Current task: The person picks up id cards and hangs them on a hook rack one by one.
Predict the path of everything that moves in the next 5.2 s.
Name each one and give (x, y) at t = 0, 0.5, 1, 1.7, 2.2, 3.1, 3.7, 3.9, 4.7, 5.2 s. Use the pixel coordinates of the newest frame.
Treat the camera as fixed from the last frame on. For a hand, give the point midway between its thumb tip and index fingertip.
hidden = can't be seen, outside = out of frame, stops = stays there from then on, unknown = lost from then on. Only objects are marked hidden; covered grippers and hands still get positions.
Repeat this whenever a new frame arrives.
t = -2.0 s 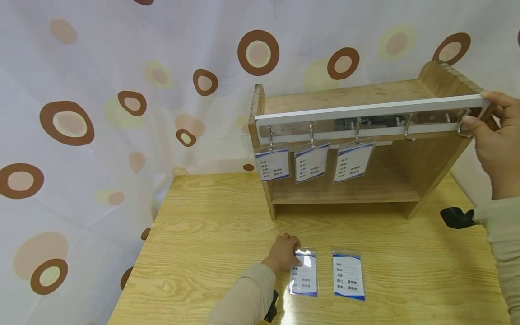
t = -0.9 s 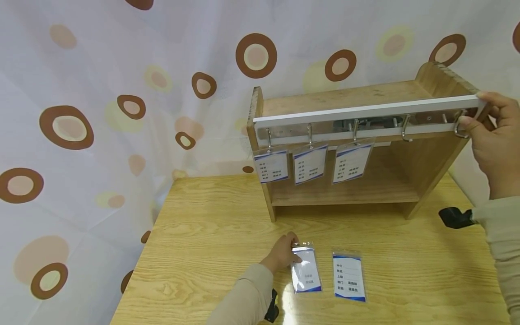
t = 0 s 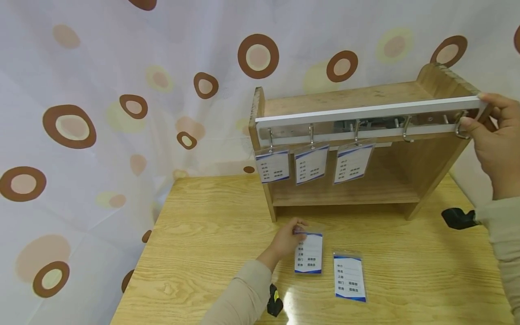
blue and white ID card in clear sleeve: (309, 251) (329, 233) (347, 219) (370, 209) (384, 193) (403, 174) (412, 172) (414, 172) (405, 169) (401, 164)
left hand: (311, 227) (328, 209) (343, 194) (367, 180) (383, 167) (403, 147) (409, 143) (411, 143) (406, 141) (404, 140)

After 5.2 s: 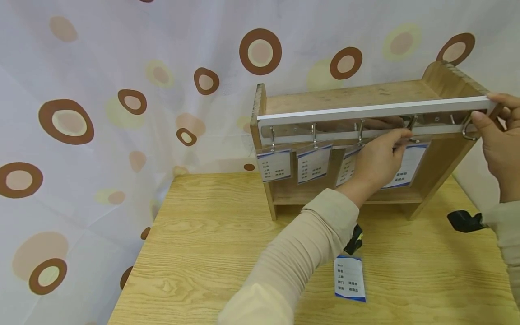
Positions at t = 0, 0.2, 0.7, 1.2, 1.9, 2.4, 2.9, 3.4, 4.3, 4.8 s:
left hand: (409, 140) (408, 141) (400, 147) (389, 154) (354, 148) (317, 135) (283, 123) (270, 117) (271, 119) (272, 122)
right hand: (475, 107) (474, 107) (474, 107) (476, 104) (500, 118) (493, 141) (443, 177) (393, 208) (360, 237) (353, 243)

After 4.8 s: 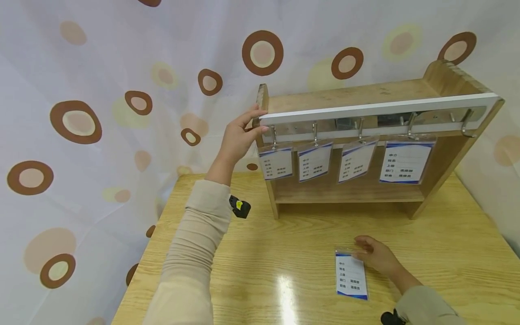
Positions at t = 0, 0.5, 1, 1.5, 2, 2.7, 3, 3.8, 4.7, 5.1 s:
blue and white ID card in clear sleeve: (351, 274) (351, 273) (349, 276) (351, 275) (360, 267) (363, 245) (364, 237) (401, 215) (443, 181) (456, 171)
right hand: (355, 242) (352, 250) (352, 255) (357, 253) (363, 239) (368, 220) (373, 214) (414, 191) (464, 152) (476, 138)

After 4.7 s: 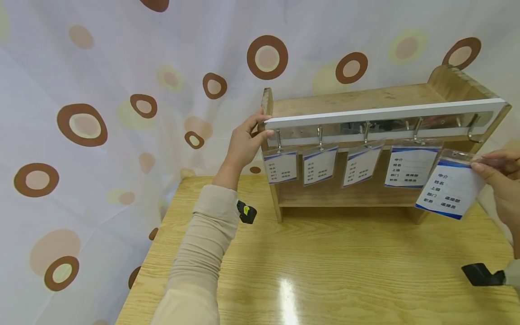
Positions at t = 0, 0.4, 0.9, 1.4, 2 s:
blue and white ID card in clear sleeve: (451, 186) (464, 176) (467, 174) (468, 176) (457, 168)
right hand: (470, 157) (483, 142) (482, 138) (477, 139) (472, 139)

